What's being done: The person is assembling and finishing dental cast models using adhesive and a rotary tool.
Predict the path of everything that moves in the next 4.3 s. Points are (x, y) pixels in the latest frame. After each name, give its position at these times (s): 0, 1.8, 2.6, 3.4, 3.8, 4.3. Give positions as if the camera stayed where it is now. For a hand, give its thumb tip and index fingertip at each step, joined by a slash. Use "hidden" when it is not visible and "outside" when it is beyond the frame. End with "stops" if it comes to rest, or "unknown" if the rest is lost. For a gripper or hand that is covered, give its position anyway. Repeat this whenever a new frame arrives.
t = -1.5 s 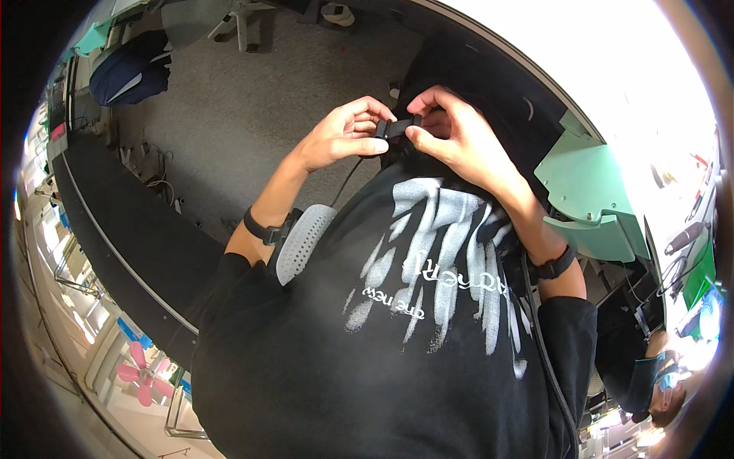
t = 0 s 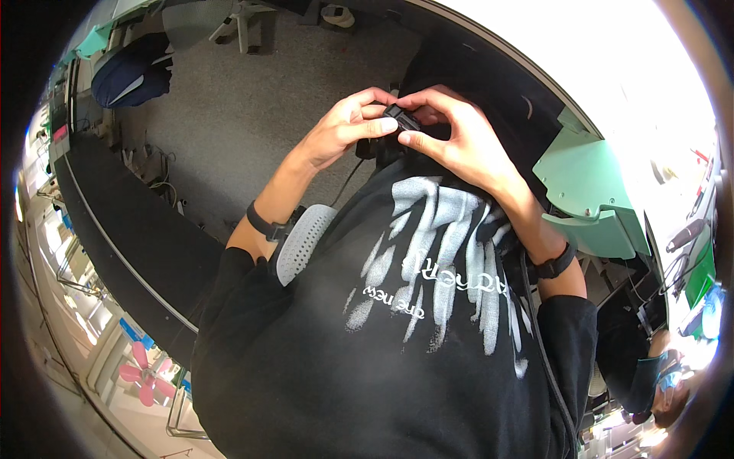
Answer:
left hand: (392, 125)/(401, 107) (378, 126)/(388, 116) (359, 112)/(369, 78) (421, 140)/(435, 105) (440, 163)/(449, 106) (424, 165)/(433, 127)
right hand: (405, 138)/(405, 111) (405, 131)/(423, 133) (384, 144)/(396, 147) (463, 175)/(472, 134) (450, 167)/(459, 125) (439, 161)/(447, 129)

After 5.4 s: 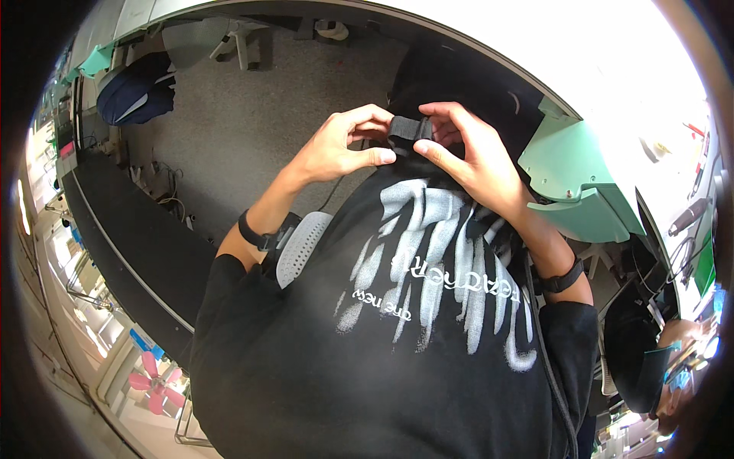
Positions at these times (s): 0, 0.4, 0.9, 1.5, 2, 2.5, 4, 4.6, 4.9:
left hand: (392, 160)/(398, 129) (402, 163)/(411, 114) (404, 153)/(414, 119) (374, 158)/(389, 128) (365, 138)/(372, 114) (358, 117)/(363, 78) (368, 79)/(390, 48) (454, 167)/(474, 137) (441, 169)/(456, 136)
right hand: (419, 147)/(426, 113) (419, 148)/(431, 119) (419, 149)/(429, 126) (426, 132)/(430, 138) (403, 151)/(408, 134) (375, 160)/(388, 134) (428, 251)/(425, 181) (518, 210)/(523, 184) (498, 215)/(513, 177)

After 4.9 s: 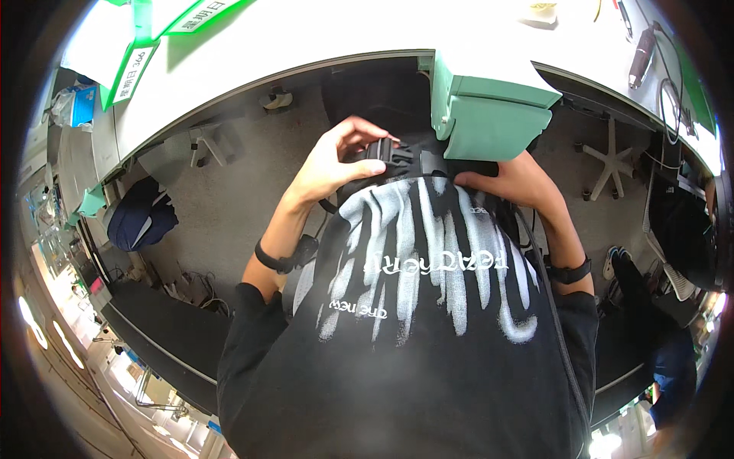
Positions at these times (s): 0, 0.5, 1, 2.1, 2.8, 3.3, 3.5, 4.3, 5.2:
left hand: (384, 171)/(385, 137) (397, 173)/(396, 145) (420, 177)/(426, 138) (419, 163)/(421, 135) (419, 173)/(419, 137) (397, 179)/(405, 143) (385, 158)/(392, 125) (168, 54)/(195, 49) (267, 48)/(280, 34)
right hand: (462, 183)/(460, 142) (456, 176)/(455, 144) (452, 174)/(451, 144) (456, 180)/(460, 137) (464, 178)/(464, 139) (545, 164)/(541, 169) (495, 220)/(496, 234) (489, 260)/(486, 258) (507, 257)/(503, 254)

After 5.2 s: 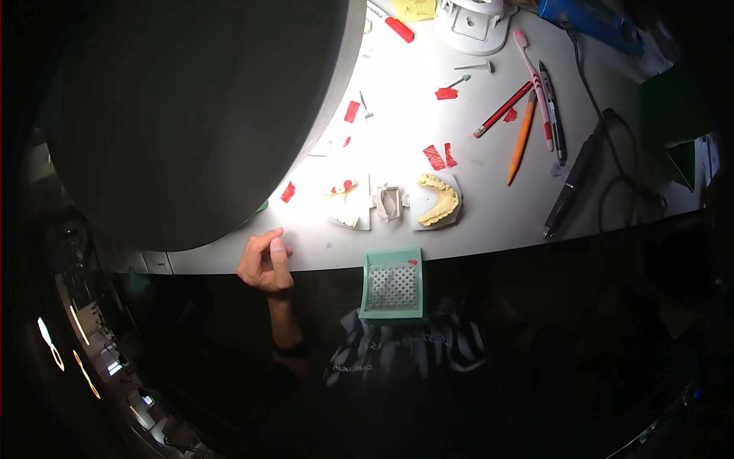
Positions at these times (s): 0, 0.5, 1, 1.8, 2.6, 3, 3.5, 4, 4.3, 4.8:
hinged pair of dental casts: (391, 202) (391, 202) (398, 194) (419, 204) (416, 202) (403, 212) (408, 211) (410, 205) (408, 193) (399, 193)
left hand: (274, 240)/(278, 230) (328, 227)/(304, 189) (379, 220)/(352, 161) (375, 223)/(360, 195) (365, 216)/(363, 202) (367, 235)/(339, 202) (376, 235)/(349, 208) (367, 221)/(361, 213) (365, 219)/(363, 204) (359, 216)/(351, 205)
right hand: (480, 316)/(479, 313) (512, 291)/(514, 291) (430, 210)/(439, 156) (437, 230)/(474, 157) (445, 211)/(459, 157) (447, 204)/(466, 146) (450, 204)/(469, 163) (456, 209)/(489, 157) (452, 196)/(476, 157) (457, 183)/(473, 154)

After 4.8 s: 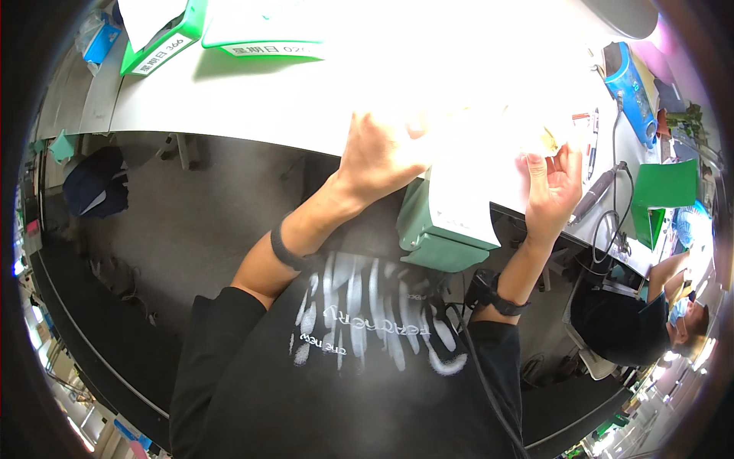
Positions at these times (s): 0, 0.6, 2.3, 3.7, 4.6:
hinged pair of dental casts: (487, 129) (457, 133) (531, 295) (488, 286) (493, 297)
left hand: (435, 130)/(431, 116) (414, 109)/(412, 112) (562, 288)/(561, 254) (522, 284)/(507, 267) (525, 288)/(508, 263)
right hand: (531, 150)/(550, 135) (544, 147)/(548, 136) (544, 233)/(550, 226) (522, 318)/(525, 327) (521, 308)/(524, 316)

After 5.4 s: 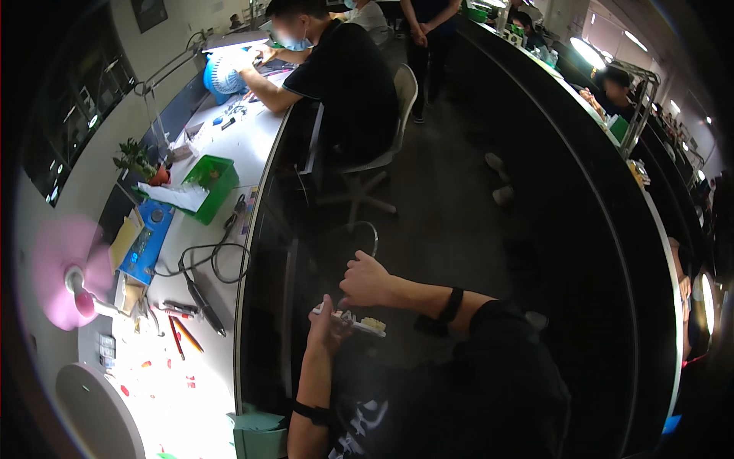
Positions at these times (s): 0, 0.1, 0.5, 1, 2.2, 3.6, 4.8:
hinged pair of dental casts: (347, 321) (346, 321) (345, 326) (342, 335) outside outside outside
air blow gun with hose: (347, 296) (346, 296) (344, 295) (375, 304) (360, 306) (371, 329) hidden
left hand: (324, 295)/(331, 305) (323, 296)/(327, 306) (322, 299)/(328, 309) (331, 317)/(300, 290) outside outside/(195, 451) outside/(188, 455)
right hand: (347, 306)/(358, 291) (343, 307)/(355, 291) (343, 308)/(353, 291) (370, 333)/(382, 318) (358, 324)/(369, 317) (370, 346)/(383, 330) (374, 267)/(381, 282)

